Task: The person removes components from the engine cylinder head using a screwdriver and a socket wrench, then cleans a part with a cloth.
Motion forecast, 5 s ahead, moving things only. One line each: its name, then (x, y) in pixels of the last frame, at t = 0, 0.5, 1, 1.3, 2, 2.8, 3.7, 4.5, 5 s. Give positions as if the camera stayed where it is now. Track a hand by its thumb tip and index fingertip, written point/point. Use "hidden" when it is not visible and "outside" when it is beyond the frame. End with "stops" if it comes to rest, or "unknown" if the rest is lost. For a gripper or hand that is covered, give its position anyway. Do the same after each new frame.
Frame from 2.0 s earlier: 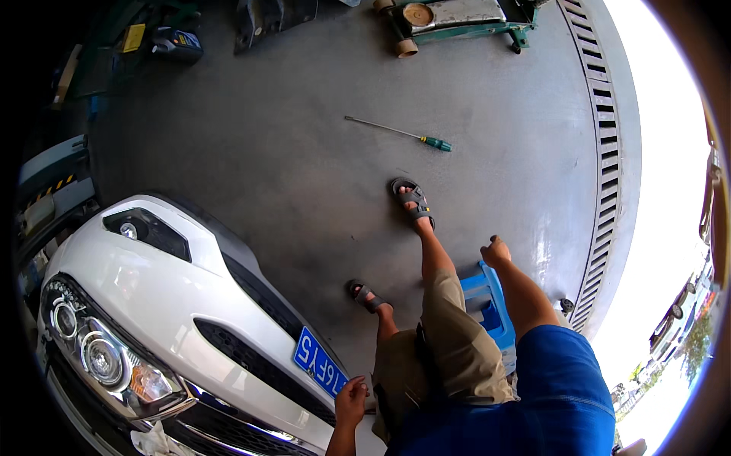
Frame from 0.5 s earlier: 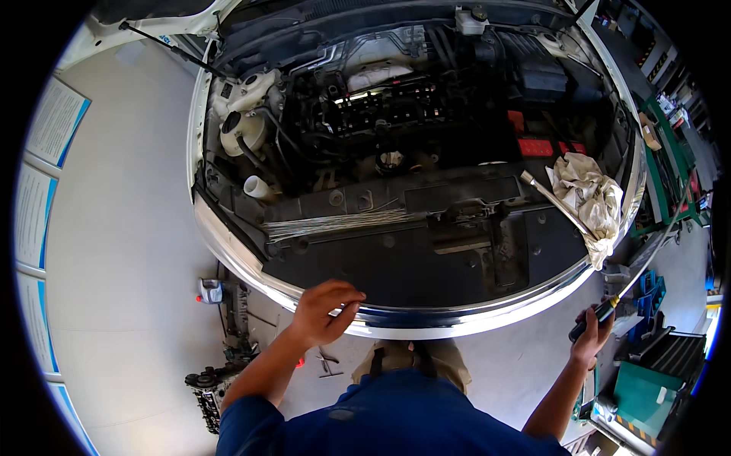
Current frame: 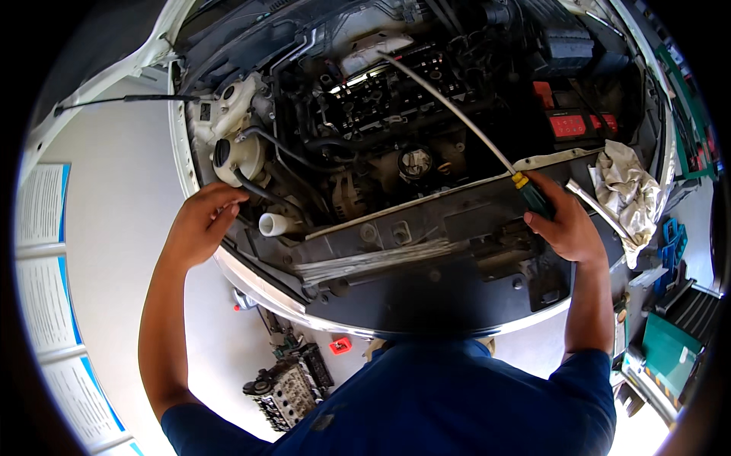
long screwdriver with green and yellow handle: (493, 148) (470, 129) (502, 140) (505, 136) (503, 139) (506, 138) (418, 125) (392, 122) (384, 125)
left hand: (232, 207)/(241, 198) (343, 97)/(354, 94) (354, 91)/(365, 88) (356, 88)/(360, 90) (346, 94)/(357, 97) (342, 99)/(352, 97) (354, 101)/(355, 98) (347, 97)/(362, 95) (346, 96)/(358, 94)
right hand: (530, 217)/(529, 173) (488, 173)/(497, 148) (495, 183)/(524, 161) (491, 174)/(517, 149) (487, 171)/(530, 157) (486, 170)/(525, 155) (446, 150)/(432, 121) (413, 147)/(406, 124) (405, 160)/(399, 131)

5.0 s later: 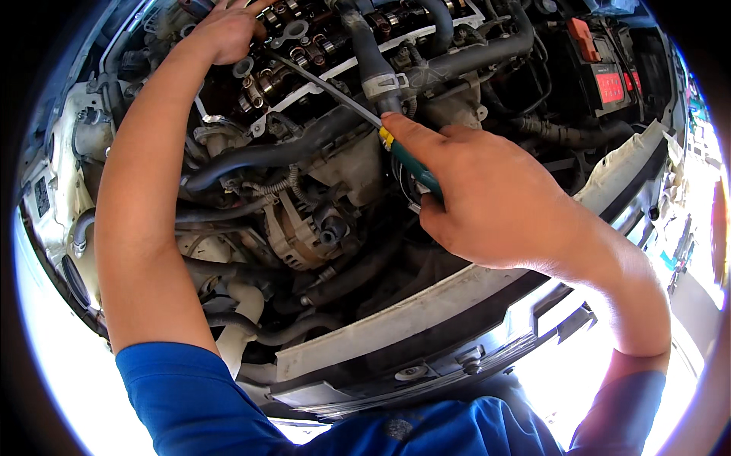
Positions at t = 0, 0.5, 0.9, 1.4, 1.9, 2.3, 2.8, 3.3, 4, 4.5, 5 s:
long screwdriver with green and yellow handle: (365, 114) (349, 104) (326, 93) (296, 75) (239, 93) (240, 74) (280, 90) (297, 103) (320, 131) (313, 134) (305, 117)
left hand: (239, 52)/(259, 42) (227, 48)/(254, 39) (234, 45)/(254, 32) (236, 55)/(256, 41) (244, 38)/(267, 34) (250, 36)/(267, 35) (237, 46)/(262, 37) (271, 153)/(258, 99) (426, 248)/(307, 132) (402, 268)/(273, 158) (413, 290)/(329, 182)
right hand: (437, 198)/(400, 120) (420, 195)/(395, 129) (399, 171)/(382, 134) (373, 154)/(369, 117) (324, 170)/(354, 133) (339, 106)/(361, 87) (392, 178)/(386, 149) (327, 163)/(349, 163) (311, 178)/(323, 158) (290, 166)/(306, 164) (269, 122)/(283, 129)

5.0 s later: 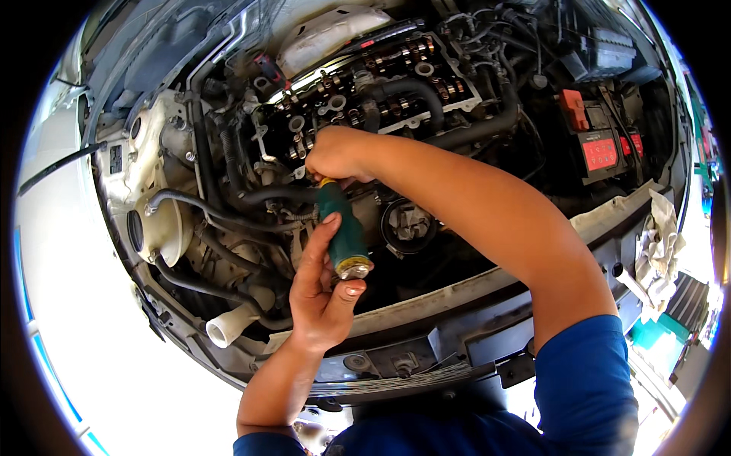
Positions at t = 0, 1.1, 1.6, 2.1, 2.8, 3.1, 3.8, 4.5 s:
long screwdriver with green and yellow handle: (326, 177) (361, 184) (358, 177) (337, 163) (326, 168) (320, 166) (336, 164) (322, 165)
left hand: (359, 290)/(328, 218) (411, 291)/(398, 227) (415, 282)/(398, 221) (395, 271)/(357, 203) (358, 230)/(341, 200) (352, 221)/(343, 194) (324, 220)/(316, 194) (308, 243)/(304, 214)
right hand: (306, 173)/(315, 180) (332, 151)/(341, 145) (327, 144)/(337, 145) (316, 137)/(325, 140) (307, 140)/(314, 146) (302, 135)/(310, 147) (690, 260)/(689, 245) (665, 280)/(674, 271)

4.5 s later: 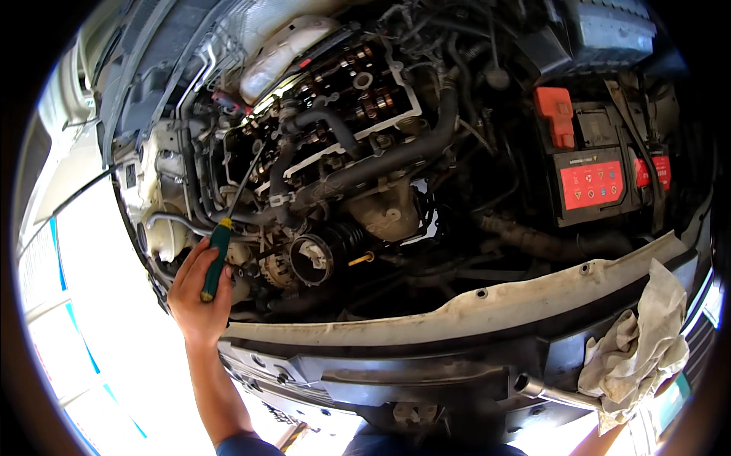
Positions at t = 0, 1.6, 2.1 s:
long screwdriver with green and yellow handle: (232, 209) (230, 205) (219, 227)
left hand: (220, 271)/(212, 251) (217, 242)/(208, 224) (227, 254)/(215, 234)
right hand: (662, 362)/(678, 351) (666, 313)/(677, 306) (680, 293)/(686, 287)

